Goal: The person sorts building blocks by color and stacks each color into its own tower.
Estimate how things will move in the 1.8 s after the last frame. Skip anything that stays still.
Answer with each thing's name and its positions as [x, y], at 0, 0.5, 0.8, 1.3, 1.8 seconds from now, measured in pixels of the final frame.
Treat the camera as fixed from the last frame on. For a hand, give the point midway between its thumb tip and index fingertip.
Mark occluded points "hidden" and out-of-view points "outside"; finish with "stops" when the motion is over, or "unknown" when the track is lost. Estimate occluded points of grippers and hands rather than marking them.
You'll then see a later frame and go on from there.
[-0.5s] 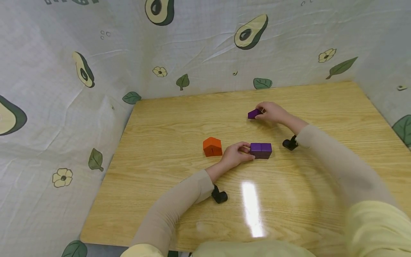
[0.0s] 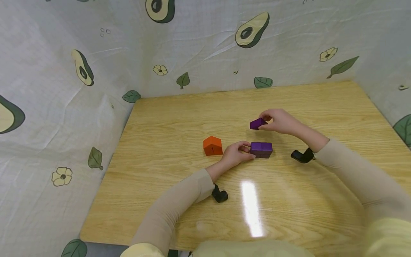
purple triangular block: [258, 124] [261, 135] [262, 139] [261, 144] hidden
right hand: [263, 124] [266, 136] [267, 140] [265, 144] unknown

